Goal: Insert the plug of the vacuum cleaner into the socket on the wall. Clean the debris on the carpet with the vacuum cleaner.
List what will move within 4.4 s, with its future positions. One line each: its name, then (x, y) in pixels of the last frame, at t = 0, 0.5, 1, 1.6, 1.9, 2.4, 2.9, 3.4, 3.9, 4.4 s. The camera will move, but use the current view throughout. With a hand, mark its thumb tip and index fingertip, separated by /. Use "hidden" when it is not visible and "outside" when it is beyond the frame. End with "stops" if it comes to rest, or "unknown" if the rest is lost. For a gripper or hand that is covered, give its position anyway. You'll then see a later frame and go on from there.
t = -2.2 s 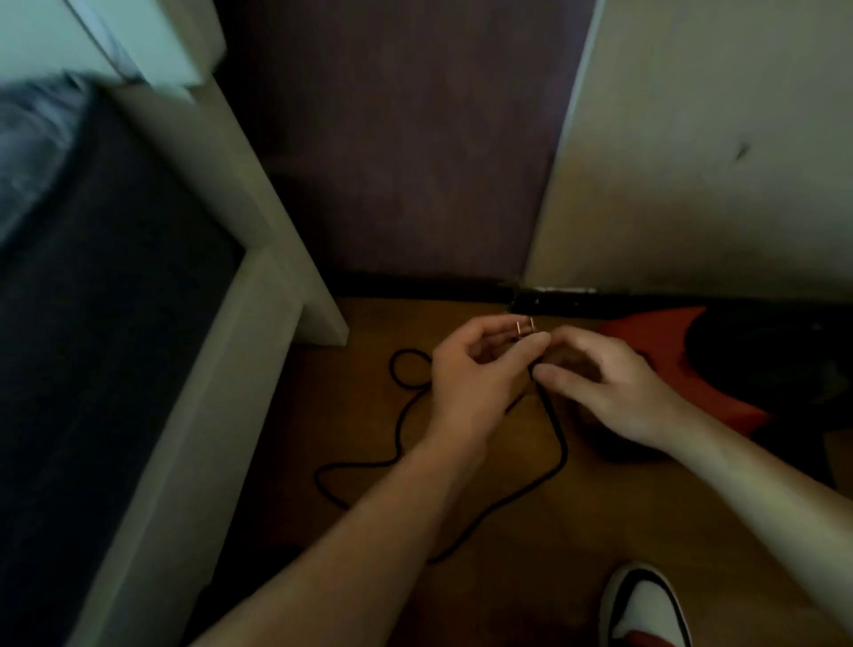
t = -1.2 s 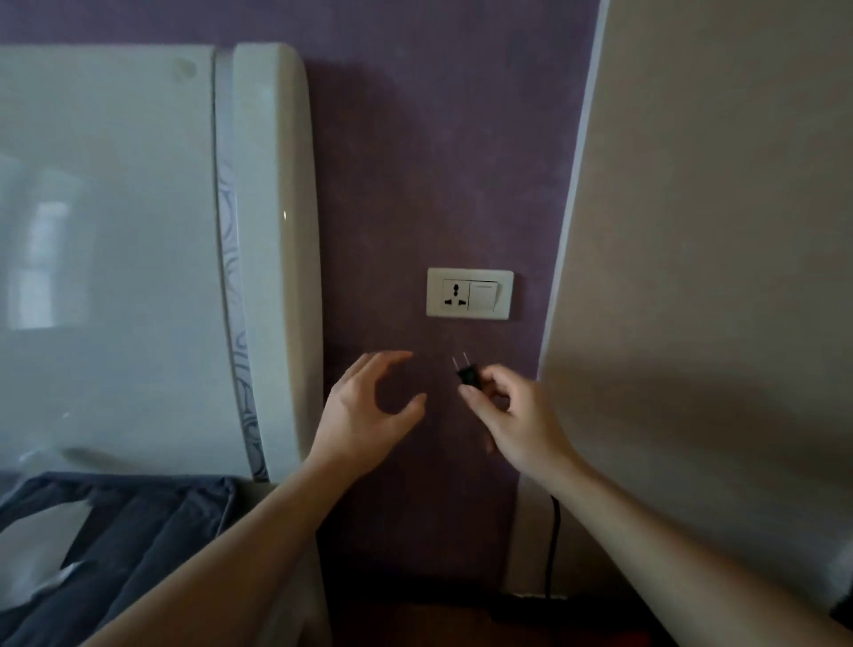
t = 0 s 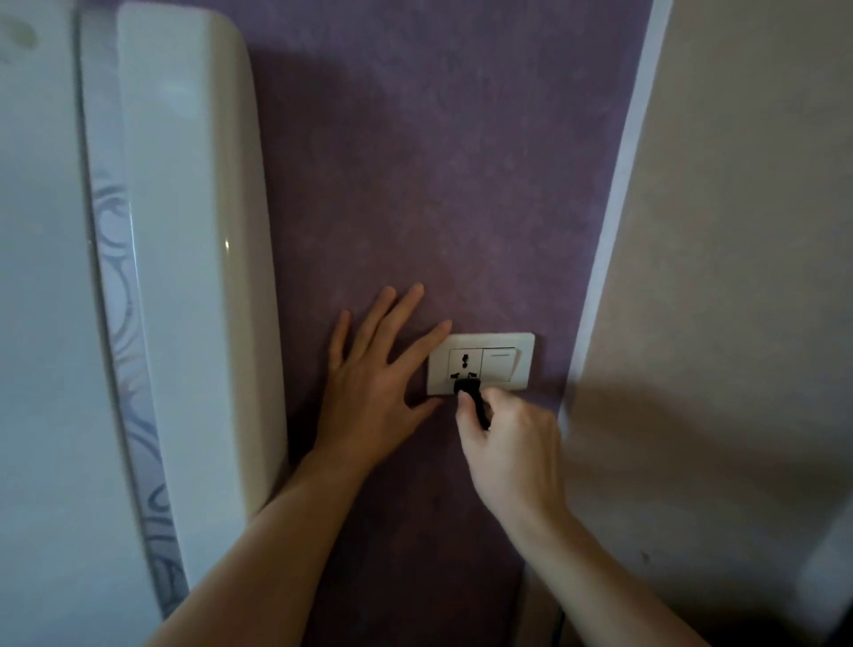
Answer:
left hand: (441, 391)/(438, 315) (426, 415)/(402, 298) (439, 427)/(405, 300) (442, 425)/(407, 300) (449, 426)/(411, 296) (676, 343)/(642, 277) outside unknown
right hand: (461, 399)/(477, 430) (456, 389)/(478, 417) (456, 384)/(477, 407) (454, 374)/(486, 404) (456, 373)/(485, 402) (663, 381)/(662, 362) outside unknown

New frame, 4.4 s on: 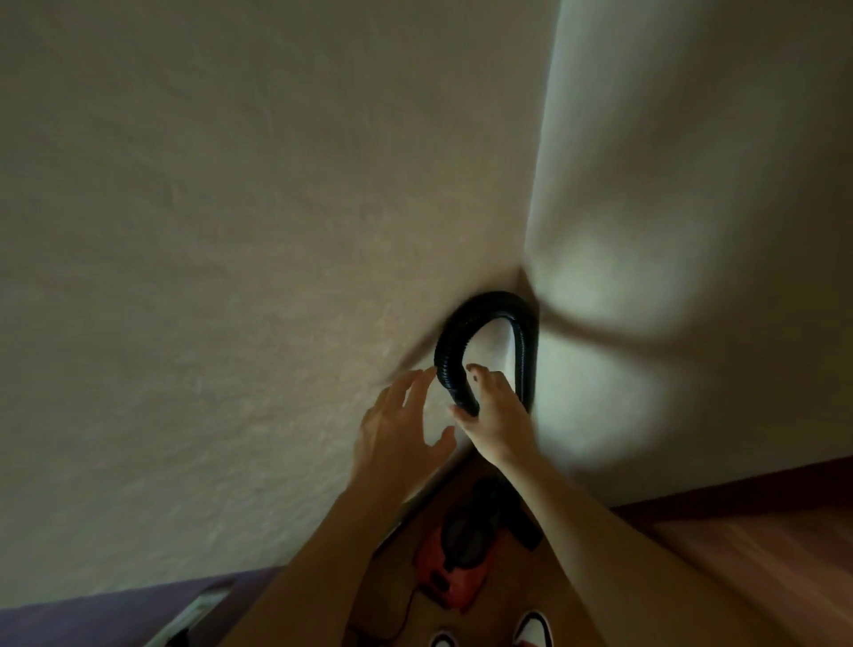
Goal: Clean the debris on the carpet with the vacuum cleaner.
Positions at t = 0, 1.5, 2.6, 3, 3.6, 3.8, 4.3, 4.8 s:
black vacuum wand with hose and floor nozzle: (480, 430) outside outside outside outside outside outside outside
left hand: (452, 433)/(433, 373) outside/(686, 643) outside outside outside outside outside outside/(450, 621)
right hand: (448, 404)/(466, 367) outside outside outside outside outside outside outside

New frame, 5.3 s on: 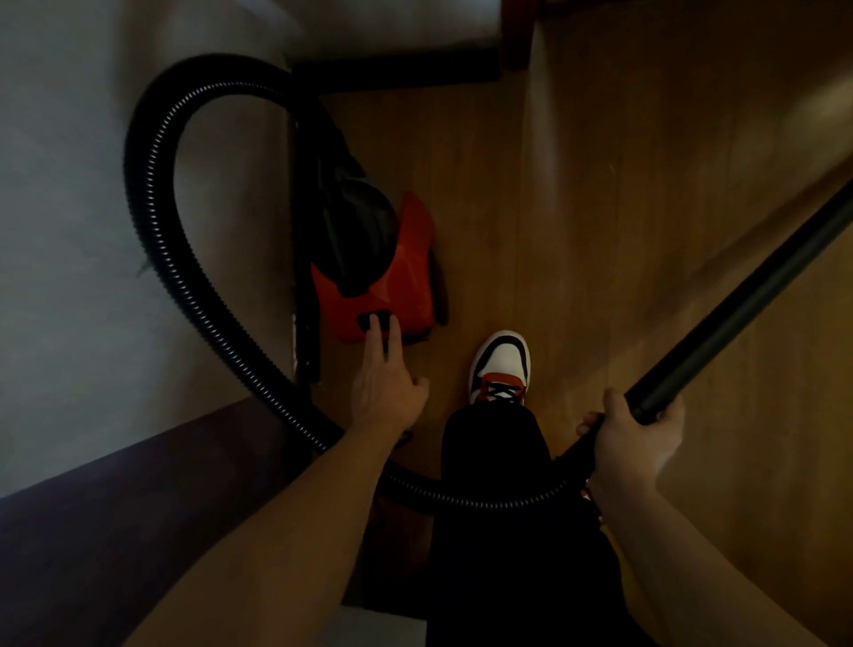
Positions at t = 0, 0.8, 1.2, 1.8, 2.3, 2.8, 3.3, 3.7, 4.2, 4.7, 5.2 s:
black vacuum wand with hose and floor nozzle: (760, 289) (715, 293) (756, 270) outside outside outside outside outside outside outside outside
left hand: (422, 373)/(389, 313) (433, 373)/(385, 310) (492, 349)/(453, 281) (789, 362)/(775, 353) (835, 344)/outside (801, 372)/(791, 372) (709, 383)/(709, 382) (748, 395)/(785, 369) outside outside (754, 434)/(763, 434)
right hand: (614, 393)/(659, 378) (577, 410)/(618, 393) (579, 419)/(615, 399) (752, 387)/(710, 385) (814, 227)/outside (798, 262)/(803, 277) (726, 289)/(728, 296) (757, 308)/(769, 313) outside outside (759, 343)/(779, 349)

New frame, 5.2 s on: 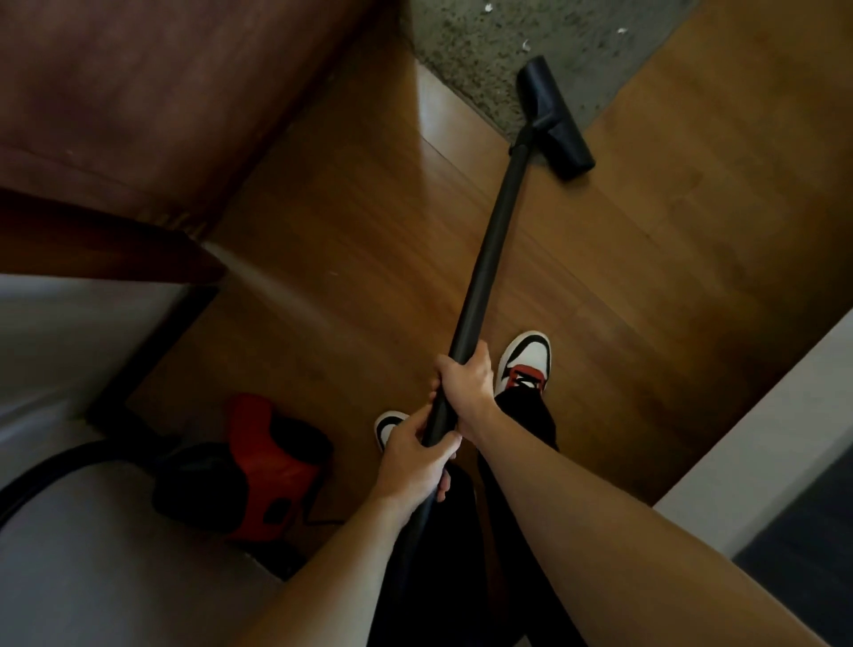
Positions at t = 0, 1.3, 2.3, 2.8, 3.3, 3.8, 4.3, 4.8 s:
black vacuum wand with hose and floor nozzle: (485, 269) (522, 114) (453, 199) (471, 237) (524, 219) (598, 147) (559, 179) (457, 229)
left hand: (459, 434)/(460, 431) (544, 260)/(541, 268) (474, 354)/(475, 361) (471, 396)/(473, 402) (519, 379)/(521, 381) (593, 297)/(594, 303) (546, 322)/(545, 333) (437, 383)/(433, 382)
right hand: (440, 362)/(454, 352) (499, 213)/(505, 204) (435, 292)/(447, 279) (442, 324)/(453, 313) (488, 309)/(497, 298) (557, 235)/(566, 231) (519, 262)/(528, 257) (420, 317)/(440, 301)

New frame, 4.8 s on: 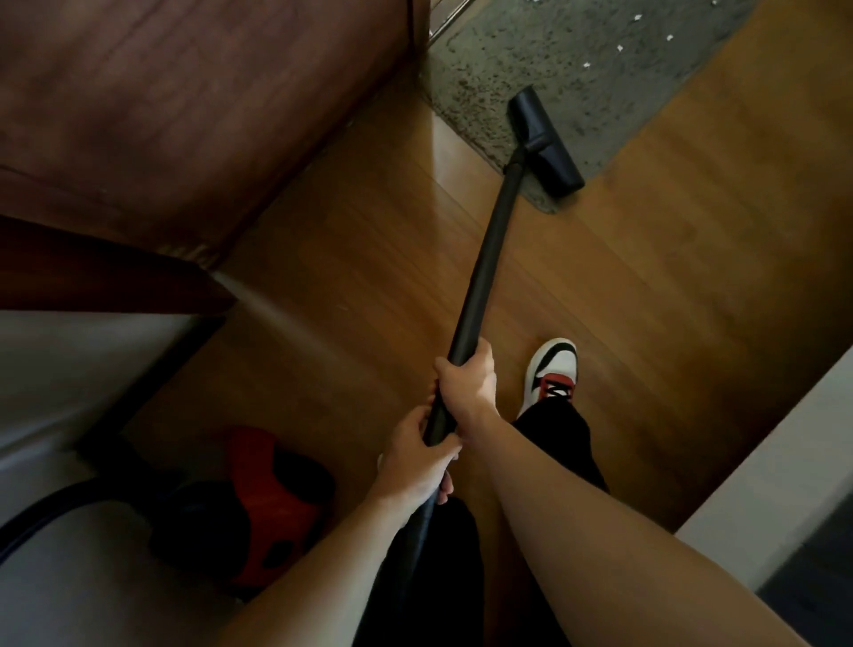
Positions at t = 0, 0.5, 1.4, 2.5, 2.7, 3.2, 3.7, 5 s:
black vacuum wand with hose and floor nozzle: (481, 280) (488, 257) (606, 138) (492, 212) (482, 213) (507, 175) (571, 82) (508, 167)
left hand: (460, 432)/(456, 430) (472, 406)/(473, 396) (596, 274)/(591, 276) (479, 368)/(480, 362) (474, 375)/(475, 371) (511, 331)/(510, 329) (594, 222)/(596, 216) (502, 309)/(498, 314)
right hand: (441, 362)/(460, 346) (446, 341)/(462, 311) (564, 218)/(581, 194) (453, 299)/(478, 269) (449, 304)/(471, 274) (477, 268)/(494, 241) (545, 176)/(553, 153) (470, 258)/(489, 231)

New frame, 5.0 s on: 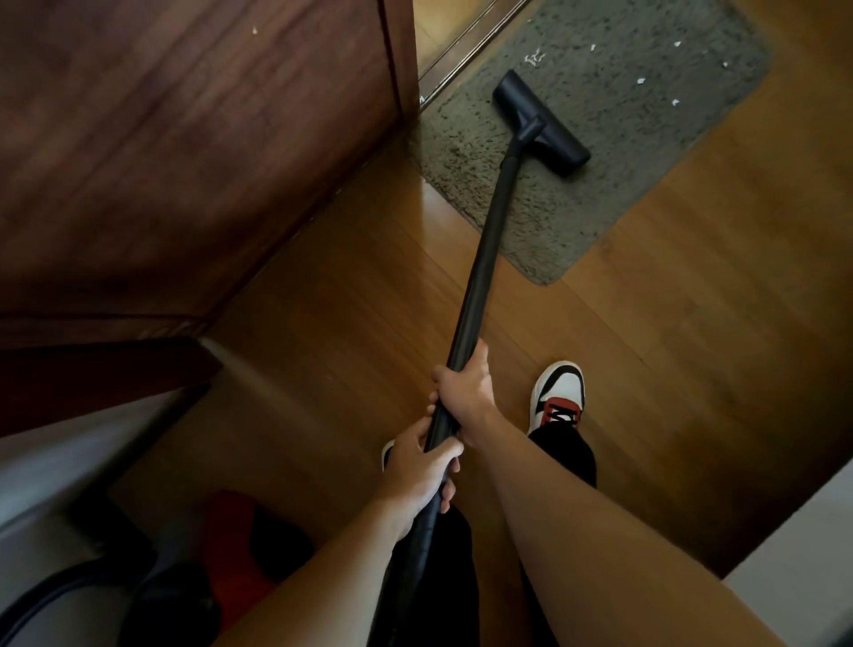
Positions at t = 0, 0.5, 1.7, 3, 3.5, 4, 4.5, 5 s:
black vacuum wand with hose and floor nozzle: (478, 283) (520, 243) (565, 165) (523, 197) (554, 134) (558, 142) (519, 208) (525, 203)
left hand: (463, 443)/(460, 446) (517, 395)/(515, 402) (586, 314)/(585, 320) (545, 348)/(544, 354) (582, 277)/(583, 283) (590, 284)/(588, 293) (546, 358)/(545, 368) (555, 352)/(555, 359)
right hand: (438, 372)/(461, 340) (484, 334)/(498, 319) (537, 266)/(549, 246) (496, 295)/(509, 273) (529, 236)/(541, 217) (531, 245)/(545, 224) (491, 309)/(507, 284) (497, 302)/(513, 279)

